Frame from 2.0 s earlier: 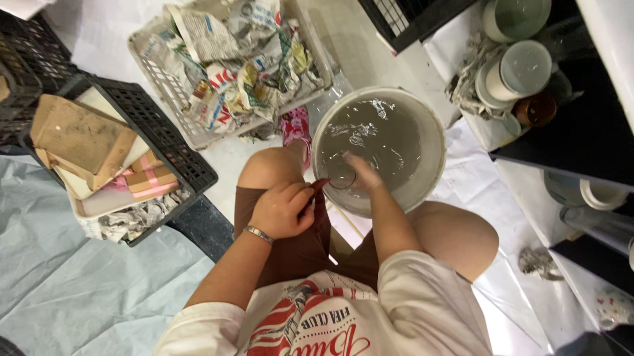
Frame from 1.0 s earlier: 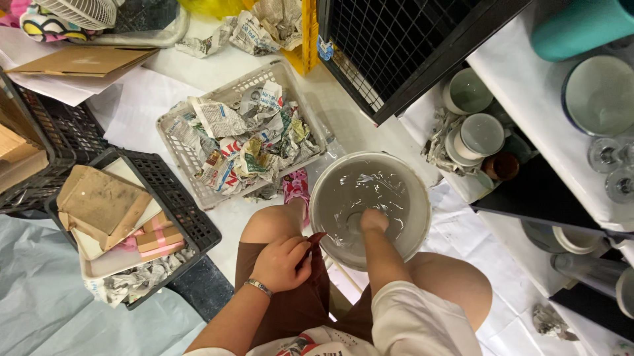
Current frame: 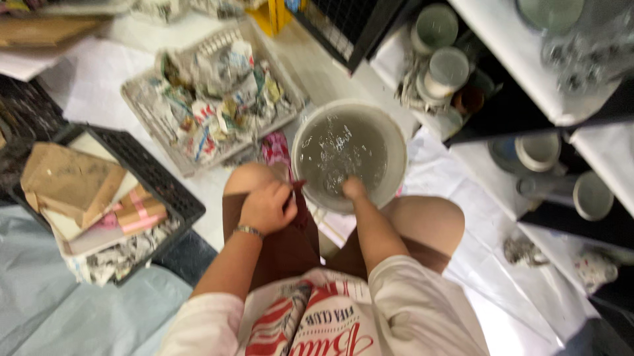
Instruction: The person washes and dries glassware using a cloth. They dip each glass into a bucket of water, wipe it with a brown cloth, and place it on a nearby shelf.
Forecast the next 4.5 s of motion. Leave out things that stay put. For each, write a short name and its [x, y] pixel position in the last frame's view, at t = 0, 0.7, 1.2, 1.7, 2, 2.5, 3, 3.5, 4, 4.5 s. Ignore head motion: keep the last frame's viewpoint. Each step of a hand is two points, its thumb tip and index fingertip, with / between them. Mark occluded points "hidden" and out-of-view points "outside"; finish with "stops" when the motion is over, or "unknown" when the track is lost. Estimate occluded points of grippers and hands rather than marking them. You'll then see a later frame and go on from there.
tall clear glass: [339, 178] [343, 164] [333, 158] [336, 151] [335, 152] [338, 144] [341, 139] [340, 147] [342, 169] [333, 181]
right hand: [340, 179]/[344, 177] [349, 172]/[343, 167] [350, 172]/[353, 175] [354, 169]/[347, 169] [353, 167]/[347, 169] [349, 170]/[340, 166] [350, 163]/[338, 157] [350, 158]/[346, 154] [358, 167]/[355, 163] [343, 176]/[343, 178]

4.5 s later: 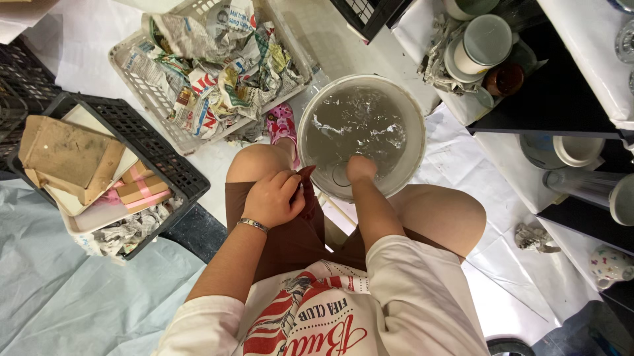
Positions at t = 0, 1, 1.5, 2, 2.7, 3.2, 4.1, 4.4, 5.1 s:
tall clear glass: [344, 168] [343, 171] [341, 172] [341, 154] [345, 166] [344, 168] [358, 144] [348, 134] [348, 132]
right hand: [355, 163]/[354, 165] [346, 165]/[353, 167] [348, 167]/[354, 167] [349, 165]/[352, 165] [356, 177]/[357, 171] [353, 173]/[355, 179] [372, 147]/[368, 152] [372, 151]/[370, 152] [367, 151]/[356, 146]

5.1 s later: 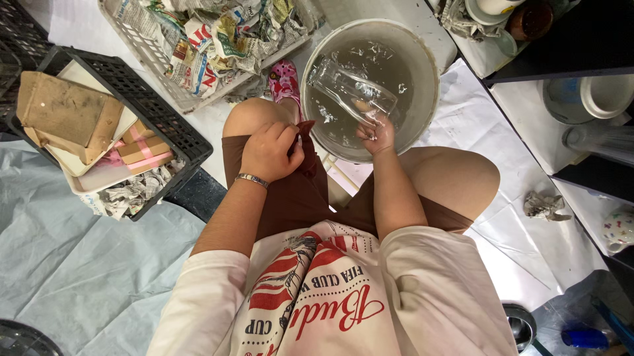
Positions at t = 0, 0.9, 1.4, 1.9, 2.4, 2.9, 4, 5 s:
tall clear glass: [352, 91] [351, 84] [347, 77] [346, 94] [352, 119] [340, 112] [342, 126] [332, 130]
reddish-brown cloth: [306, 141] [307, 142] [308, 143] [320, 150] [320, 150] [320, 150] [320, 150] [325, 162]
left hand: [299, 142]/[295, 132] [299, 143]/[297, 132] [300, 142]/[297, 133] [315, 144]/[272, 94] [324, 138]/[281, 82] [318, 131]/[300, 100] [336, 144]/[313, 110] [339, 137]/[310, 105]
right hand: [371, 111]/[360, 106] [370, 103]/[359, 99] [367, 97]/[350, 88] [362, 115]/[343, 115] [365, 134]/[354, 136] [367, 116]/[360, 119] [464, 108]/[464, 102] [318, 166]/[326, 157]

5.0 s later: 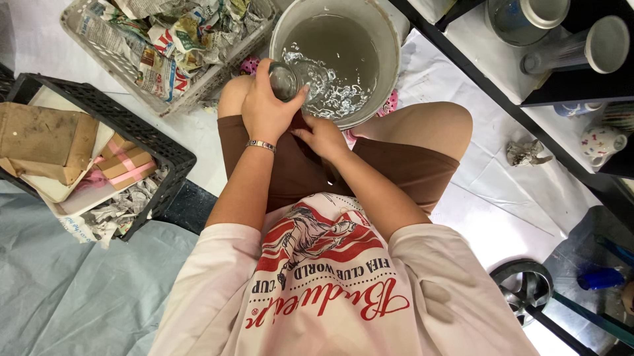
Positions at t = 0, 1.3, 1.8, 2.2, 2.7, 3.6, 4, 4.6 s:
tall clear glass: [297, 83] [288, 78] [291, 80] [293, 81] [284, 79] [279, 85] [292, 97] [294, 89]
reddish-brown cloth: [300, 129] [308, 163] [341, 149] [354, 138] [347, 123] [292, 88] [318, 111] [315, 81]
left hand: [305, 90]/[271, 62] [298, 90]/[269, 59] [300, 91]/[270, 61] [297, 89]/[266, 66] [284, 85]/[248, 63] [287, 92]/[264, 66] [289, 95]/[272, 72] [274, 87]/[256, 64]
right hand: [295, 134]/[301, 126] [320, 177]/[338, 177] [367, 140]/[355, 143] [346, 129]/[359, 124] [387, 152]/[388, 150] [292, 120]/[285, 67] [315, 89]/[311, 77] [313, 108]/[324, 71]

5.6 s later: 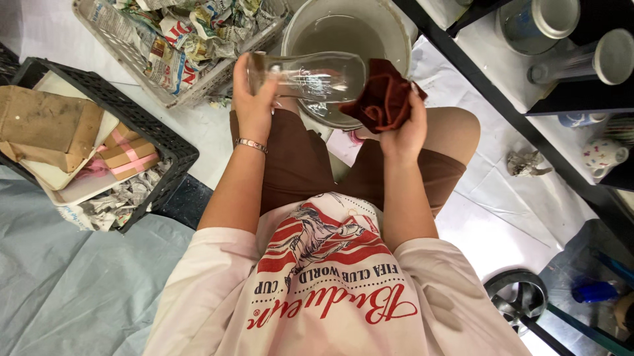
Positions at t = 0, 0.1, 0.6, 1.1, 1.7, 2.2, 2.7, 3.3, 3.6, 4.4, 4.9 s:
tall clear glass: [307, 77] [312, 74] [340, 59] [329, 85] [329, 113] [330, 123] [324, 105] [328, 109] [331, 107] [336, 122] [333, 115]
reddish-brown cloth: [383, 97] [394, 100] [421, 111] [389, 99] [360, 131] [354, 150] [373, 121] [373, 127] [371, 119] [320, 115] [365, 135]
left hand: [275, 74]/[248, 52] [296, 70]/[264, 37] [353, 58]/[319, 11] [274, 74]/[293, 72] [289, 86]/[295, 73] [286, 91]/[293, 74] [271, 87]/[290, 84] [275, 90]/[289, 82] [280, 86]/[293, 80] [299, 94]/[301, 77] [293, 87]/[294, 74]
right hand: [415, 92]/[408, 79] [426, 99]/[418, 86] [463, 113]/[452, 98] [408, 106]/[409, 103] [350, 168]/[351, 133] [380, 129]/[354, 129] [368, 137]/[380, 109] [378, 159]/[398, 112] [389, 139]/[389, 129] [332, 133]/[321, 120] [395, 156]/[384, 150]

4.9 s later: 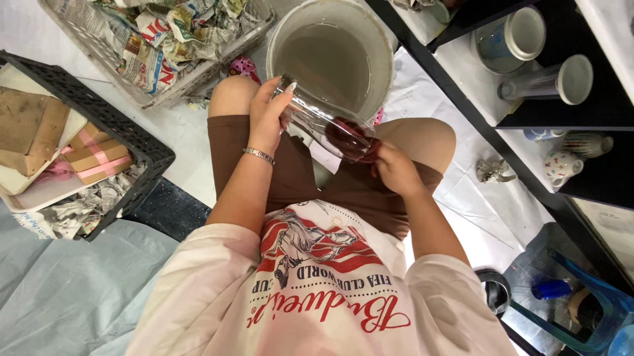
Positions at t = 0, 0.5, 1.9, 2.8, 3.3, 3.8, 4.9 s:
tall clear glass: [325, 120] [322, 106] [330, 98] [330, 112] [332, 114] [328, 111] [325, 110]
reddish-brown cloth: [355, 140] [404, 125] [359, 128] [378, 130] [387, 129] [373, 124] [370, 119]
left hand: [286, 91]/[286, 78] [266, 88]/[283, 85] [284, 88]/[282, 72] [280, 95]/[289, 89] [282, 92]/[300, 94] [277, 86]/[296, 92] [297, 105]/[288, 83]
right hand: [383, 161]/[372, 155] [430, 130]/[430, 104] [373, 129]/[348, 114] [382, 132]/[367, 89] [406, 131]/[384, 95] [388, 104]/[346, 82] [364, 121]/[371, 99]

